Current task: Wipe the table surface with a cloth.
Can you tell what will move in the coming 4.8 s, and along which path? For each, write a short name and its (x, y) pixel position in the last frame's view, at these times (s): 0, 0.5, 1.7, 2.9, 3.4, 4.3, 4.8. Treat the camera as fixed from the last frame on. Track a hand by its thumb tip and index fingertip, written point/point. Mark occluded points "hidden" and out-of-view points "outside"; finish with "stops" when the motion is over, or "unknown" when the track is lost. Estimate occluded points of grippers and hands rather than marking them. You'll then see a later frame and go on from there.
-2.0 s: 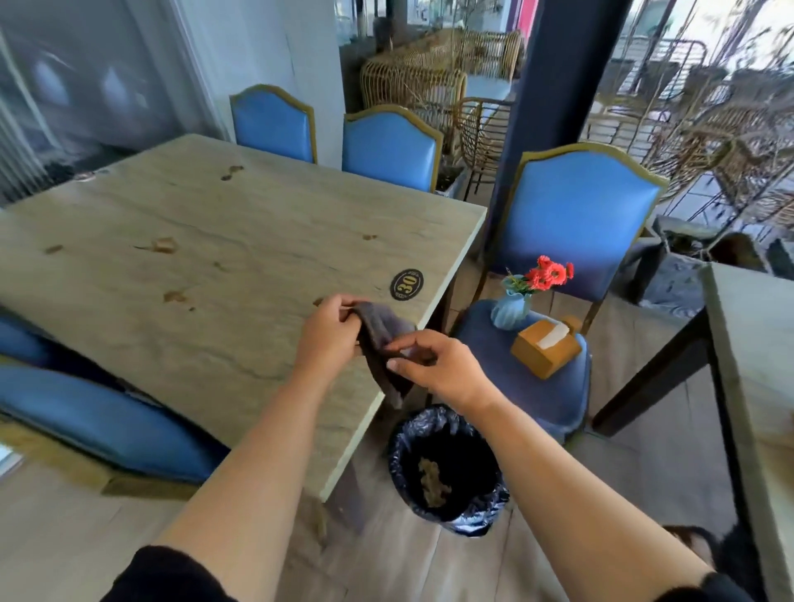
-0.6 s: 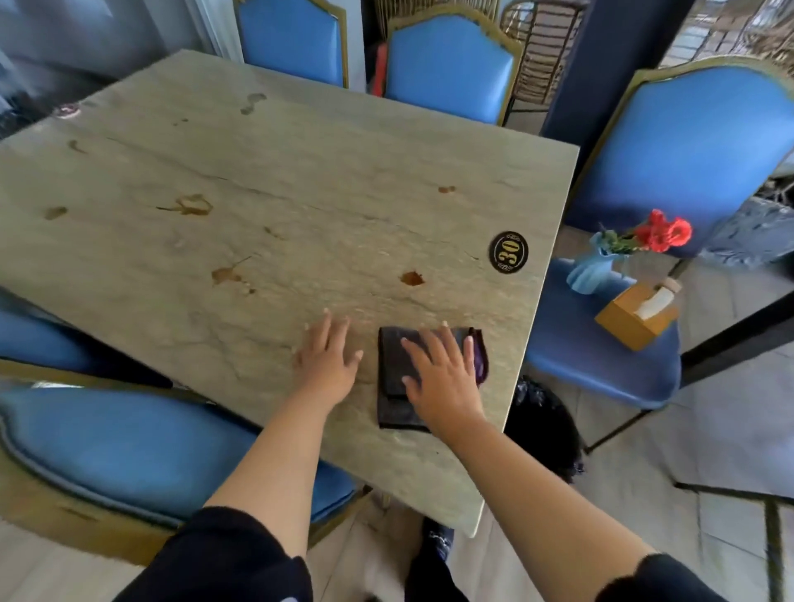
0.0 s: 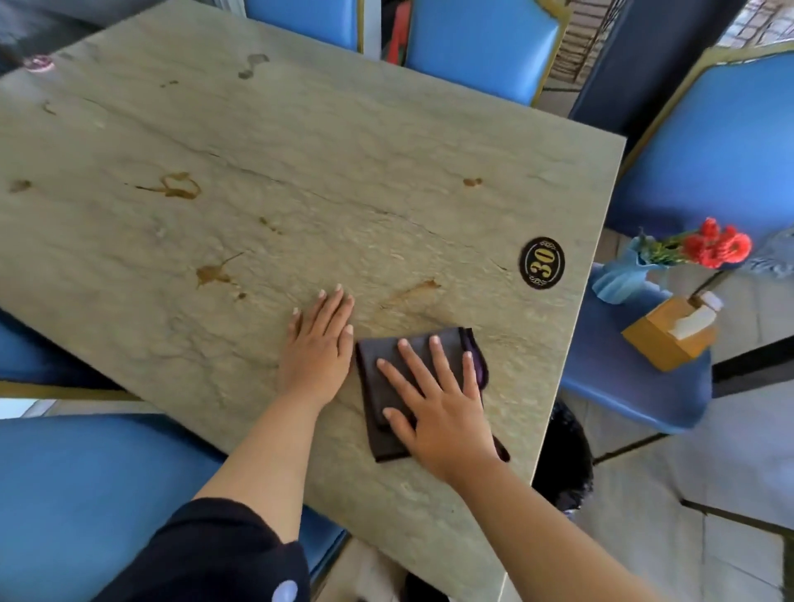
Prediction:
dark gray cloth: (422, 390) (381, 307) (402, 452) (489, 245) (481, 220) (485, 186) (492, 154)
left hand: (347, 325)/(348, 296) (322, 288)/(320, 273) (354, 331)/(348, 297) (387, 250)/(389, 229) (393, 240)/(383, 222) (515, 190)/(523, 168) (525, 155)/(533, 138)
right hand: (386, 407)/(386, 360) (351, 322)/(345, 286) (373, 474)/(379, 419) (460, 236)/(484, 215) (453, 217)/(464, 192) (531, 221)/(538, 194) (527, 196)/(539, 171)

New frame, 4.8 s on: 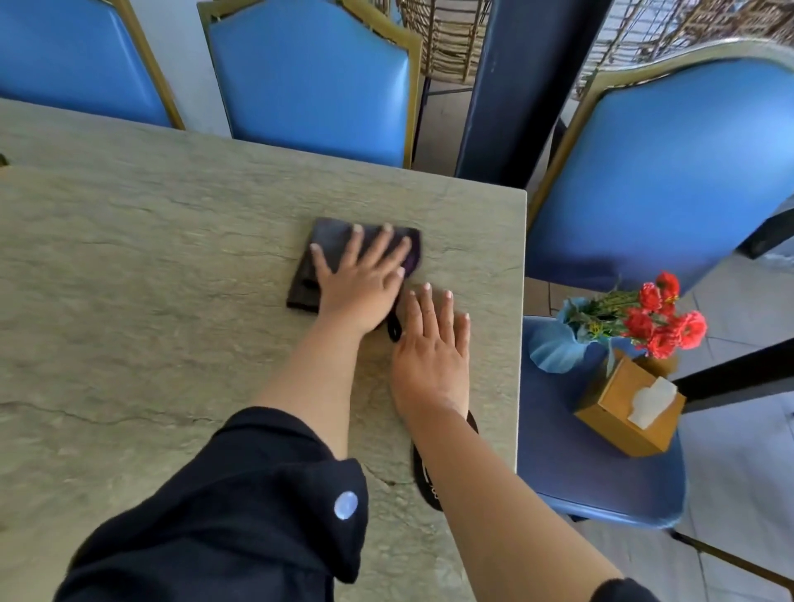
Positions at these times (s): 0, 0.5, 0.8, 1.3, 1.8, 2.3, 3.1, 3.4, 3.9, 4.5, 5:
dark gray cloth: (354, 267) (272, 378) (164, 405) outside outside outside (23, 552) outside outside outside outside
left hand: (397, 262)/(404, 231) (322, 366)/(321, 326) (220, 390)/(220, 347) outside/(130, 528) outside outside outside outside outside outside outside
right hand: (411, 330)/(420, 286) (401, 336)/(406, 298) (329, 447)/(326, 390) (266, 597)/(277, 525) outside outside outside/(10, 504) outside outside outside outside

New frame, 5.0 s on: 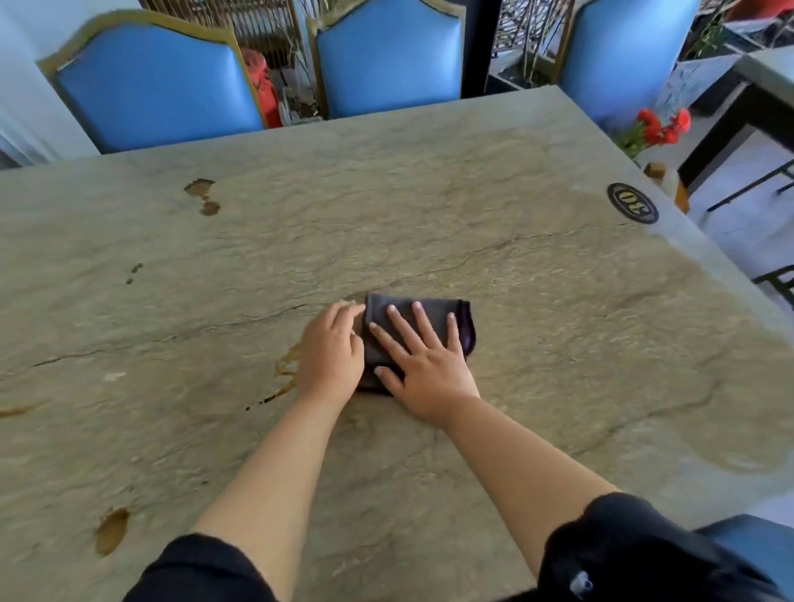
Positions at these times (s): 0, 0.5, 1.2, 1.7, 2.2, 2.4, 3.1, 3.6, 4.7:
dark gray cloth: (414, 341) (404, 258) (411, 219) (334, 266) (247, 316) (313, 353) (331, 452) (308, 491) (196, 498)
left hand: (346, 335)/(358, 310) (348, 285)/(336, 253) (433, 219)/(438, 198) (360, 264)/(356, 239) (274, 312)/(269, 285) (343, 354)/(342, 319) (352, 485)/(371, 440) (340, 528)/(360, 474) (221, 520)/(246, 456)
right hand: (377, 366)/(375, 322) (370, 270)/(375, 237) (476, 266)/(487, 235) (451, 280)/(451, 245) (408, 325)/(402, 287) (414, 341)/(410, 309) (428, 439)/(434, 389) (413, 449)/(401, 392) (276, 479)/(273, 437)

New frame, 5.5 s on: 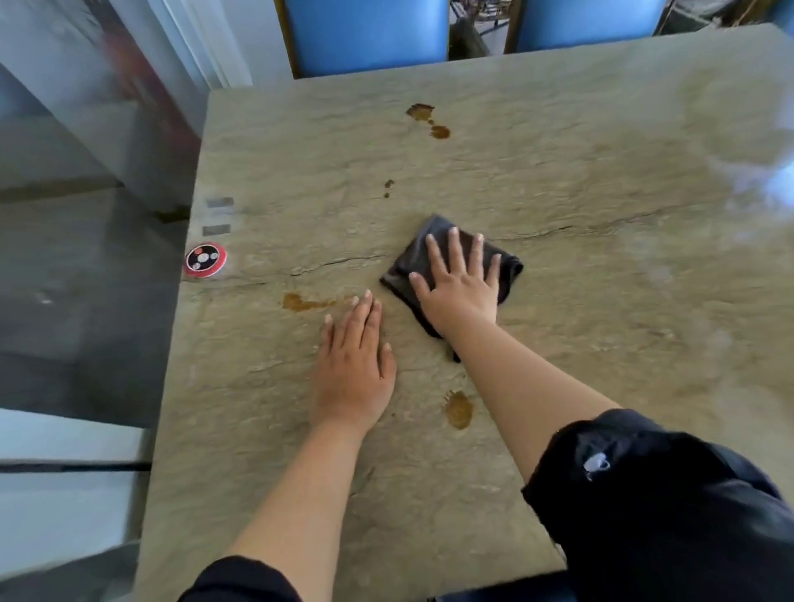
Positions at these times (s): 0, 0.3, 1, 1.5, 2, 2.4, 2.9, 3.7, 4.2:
dark gray cloth: (450, 276) (538, 310) (474, 285) (461, 251) (421, 218) (427, 185) (445, 142) (378, 137) (371, 161)
left hand: (384, 344)/(375, 303) (381, 345)/(375, 306) (380, 344)/(376, 305) (365, 262)/(381, 246) (448, 229)/(443, 192) (455, 191)/(460, 165) (470, 149)/(484, 126) (405, 132)/(399, 115) (396, 163)/(393, 142)
right hand: (413, 271)/(432, 234) (503, 305)/(518, 266) (436, 277)/(461, 245) (429, 239)/(458, 213) (498, 216)/(501, 200) (505, 201)/(505, 177) (490, 167)/(505, 147) (474, 167)/(487, 139) (437, 184)/(447, 156)

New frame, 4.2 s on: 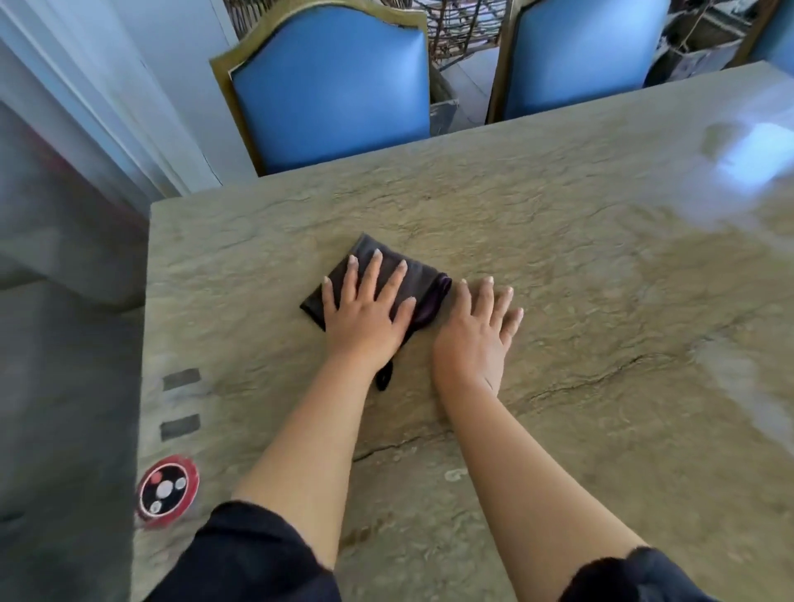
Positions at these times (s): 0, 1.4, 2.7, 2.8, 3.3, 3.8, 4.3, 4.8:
dark gray cloth: (376, 292) (349, 367) (322, 543) (367, 542) outside outside outside outside
left hand: (410, 295)/(400, 262) (396, 368)/(377, 325) outside/(210, 567) outside/(208, 565) outside outside outside outside
right hand: (466, 316)/(471, 275) (475, 433)/(462, 387) (280, 584)/(263, 511) (339, 573)/(314, 504) outside outside outside outside

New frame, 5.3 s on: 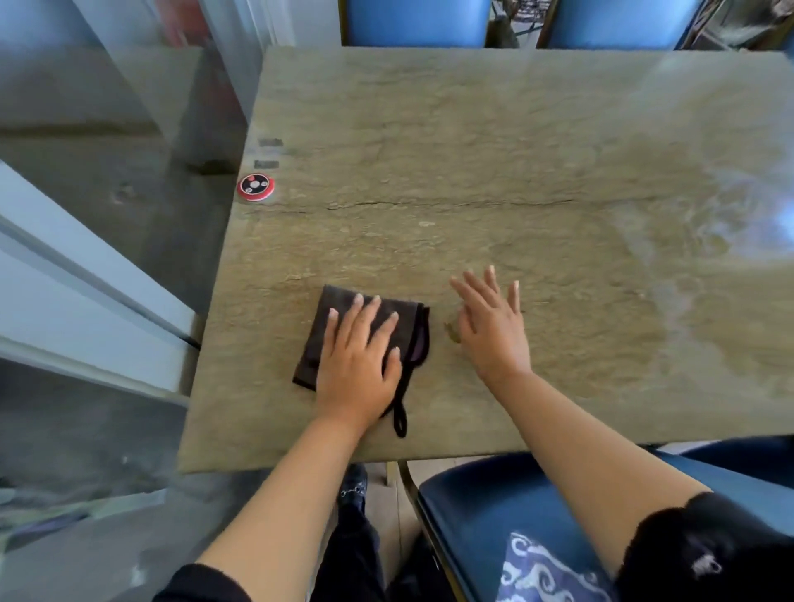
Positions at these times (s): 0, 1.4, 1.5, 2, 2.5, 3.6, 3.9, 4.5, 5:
dark gray cloth: (362, 346) (393, 304) (405, 315) (409, 337) (493, 315) (555, 396) (606, 357) (710, 324) outside
left hand: (390, 347)/(387, 312) (429, 312)/(433, 276) (448, 320)/(449, 283) (453, 343)/(458, 304) (537, 318)/(537, 281) (479, 326)/(459, 299) (536, 324)/(510, 298) (622, 319)/(596, 288) (691, 353)/(672, 314)
right hand: (462, 305)/(454, 275) (549, 310)/(545, 280) (550, 314)/(549, 283) (576, 353)/(562, 307) (630, 330)/(618, 293) (563, 430)/(519, 388) (585, 387)/(563, 336) (673, 331)/(686, 291) (762, 347)/outside

